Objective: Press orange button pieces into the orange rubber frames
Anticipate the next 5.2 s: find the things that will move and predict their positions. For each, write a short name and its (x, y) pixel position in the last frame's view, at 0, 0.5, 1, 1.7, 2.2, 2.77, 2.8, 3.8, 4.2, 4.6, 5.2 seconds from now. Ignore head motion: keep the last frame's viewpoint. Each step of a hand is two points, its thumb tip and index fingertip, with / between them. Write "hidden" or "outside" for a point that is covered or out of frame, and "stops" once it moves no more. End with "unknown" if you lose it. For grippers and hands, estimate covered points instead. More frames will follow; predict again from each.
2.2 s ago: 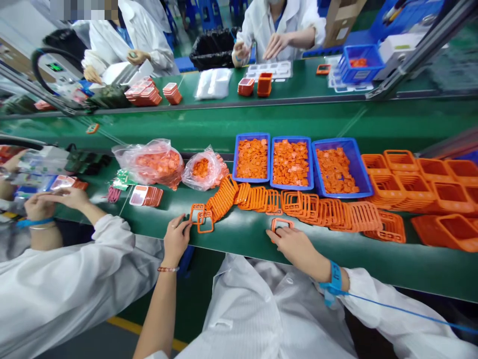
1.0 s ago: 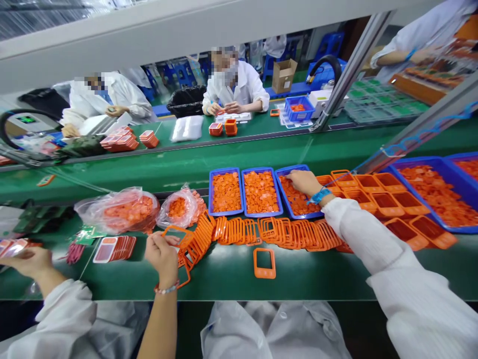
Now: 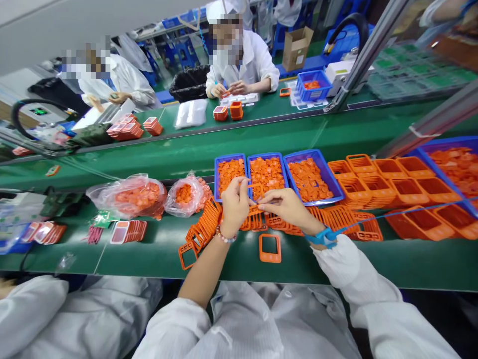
orange rubber frame: (252, 202) (262, 193) (302, 147) (298, 150) (277, 163) (266, 178) (266, 179) (271, 219) (284, 215) (281, 215) (269, 197)
orange button piece: hidden hidden hidden (267, 166) (270, 171) (265, 190) (264, 191) hidden hidden hidden hidden
left hand: (246, 181)/(249, 183) (250, 176)/(254, 179) (262, 172)/(262, 172) (271, 163)/(266, 166) (271, 174)/(270, 170) (268, 189)/(261, 183) (268, 190)/(261, 185) (248, 203)/(251, 205) (238, 181)/(239, 178) (239, 183)/(239, 182) (261, 207)/(263, 208)
right hand: (257, 209)/(258, 207) (261, 203)/(264, 191) (302, 154)/(303, 154) (296, 153)/(297, 156) (281, 165)/(278, 170) (266, 186)/(268, 188) (265, 188)/(267, 189) (268, 224)/(272, 226) (279, 225)/(280, 222) (278, 225)/(277, 222) (265, 201)/(268, 208)

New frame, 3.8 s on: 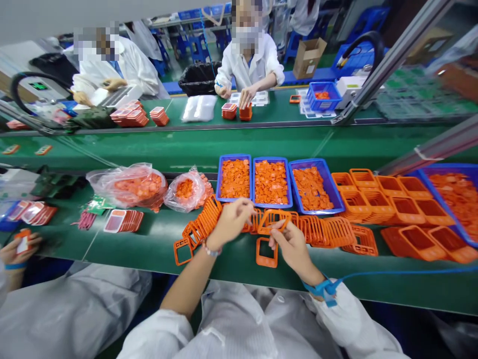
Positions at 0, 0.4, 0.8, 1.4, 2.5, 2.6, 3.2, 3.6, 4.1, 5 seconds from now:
orange rubber frame: (274, 222) (287, 221) (285, 220) (275, 201) (341, 213) (348, 213) (425, 233) (477, 250) outside outside
left hand: (253, 204)/(254, 207) (242, 181)/(243, 178) (242, 183)/(242, 183) (266, 210)/(267, 211) (343, 224)/(325, 236) (348, 224)/(328, 240) (424, 243)/(387, 257) outside/(433, 272) outside/(472, 295) (468, 301)/(446, 302)
right hand: (272, 228)/(274, 230) (282, 229)/(282, 226) (281, 229)/(279, 227) (272, 205)/(272, 211) (336, 226)/(333, 226) (344, 227)/(341, 228) (424, 246)/(420, 250) (473, 265)/(459, 263) outside outside

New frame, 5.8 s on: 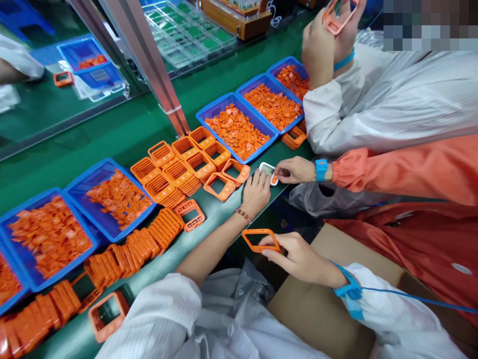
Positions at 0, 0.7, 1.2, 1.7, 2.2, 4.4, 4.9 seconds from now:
orange rubber frame: (261, 240) (261, 240) (263, 241) (261, 242) (263, 257) (267, 258) (268, 258)
white and orange device with screen: (268, 173) (268, 173) (268, 173) (270, 175) (283, 187) (214, 200) (221, 186)
left hand: (269, 187)/(269, 175) (268, 188)/(270, 176) (269, 190)/(269, 184) (276, 184)/(265, 162) (290, 213)/(275, 159) (268, 213)/(166, 178) unknown
right hand: (262, 251)/(258, 250) (262, 252)/(259, 252) (264, 253)/(260, 252) (262, 254)/(258, 251) (267, 268)/(264, 267) (265, 268)/(264, 276) (265, 269)/(263, 274)

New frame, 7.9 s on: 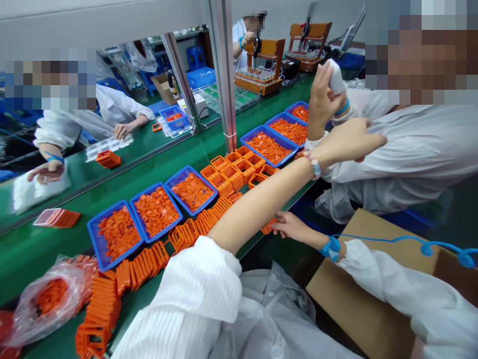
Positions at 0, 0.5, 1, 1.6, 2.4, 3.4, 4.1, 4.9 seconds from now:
orange rubber frame: (270, 224) hidden hidden (159, 247) (152, 253) (153, 256) (70, 345) (63, 354)

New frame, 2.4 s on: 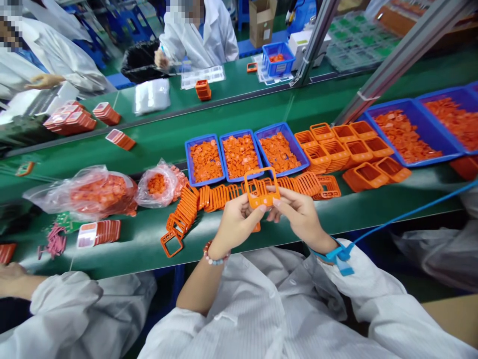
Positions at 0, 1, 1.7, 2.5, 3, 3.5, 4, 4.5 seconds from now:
orange rubber frame: (262, 188) (266, 192) (262, 235) (259, 240) (248, 243) (254, 251) stops
left hand: (270, 207)/(265, 209) (275, 209)/(265, 213) (312, 271)/(310, 248) (309, 278)/(311, 251) (271, 249)/(276, 271) (276, 264)/(283, 276) (278, 268)/(288, 279) (279, 267)/(288, 276)
right hand: (272, 200)/(263, 189) (276, 205)/(266, 190) (302, 222)/(270, 207) (297, 223)/(264, 210) (286, 231)/(250, 221) (283, 228)/(249, 219) (286, 232)/(250, 224) (286, 230)/(249, 223)

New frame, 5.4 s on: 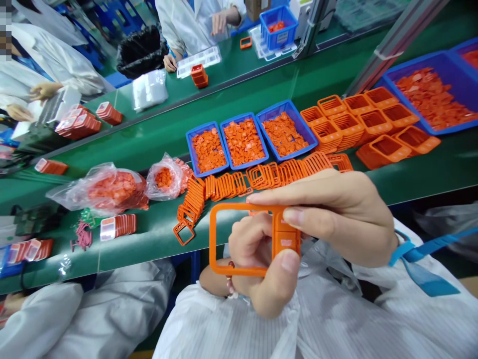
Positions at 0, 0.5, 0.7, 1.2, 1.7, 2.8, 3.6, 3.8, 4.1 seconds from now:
orange rubber frame: hidden hidden hidden hidden (239, 209) (255, 206) stops
left hand: (306, 259)/(295, 259) (310, 262)/(297, 263) (310, 263)/(297, 264) (309, 258)/(296, 261) (271, 218)/(269, 229) (236, 210)/(243, 224) (204, 224)/(205, 226) (181, 234)/(179, 233) (190, 232)/(164, 231)
right hand: (284, 211)/(247, 205) (286, 214)/(244, 209) (286, 215)/(243, 209) (284, 213)/(248, 210) (269, 196)/(247, 188) (258, 218)/(261, 217) (257, 218)/(254, 212) (256, 216)/(246, 208) (255, 214)/(251, 216)

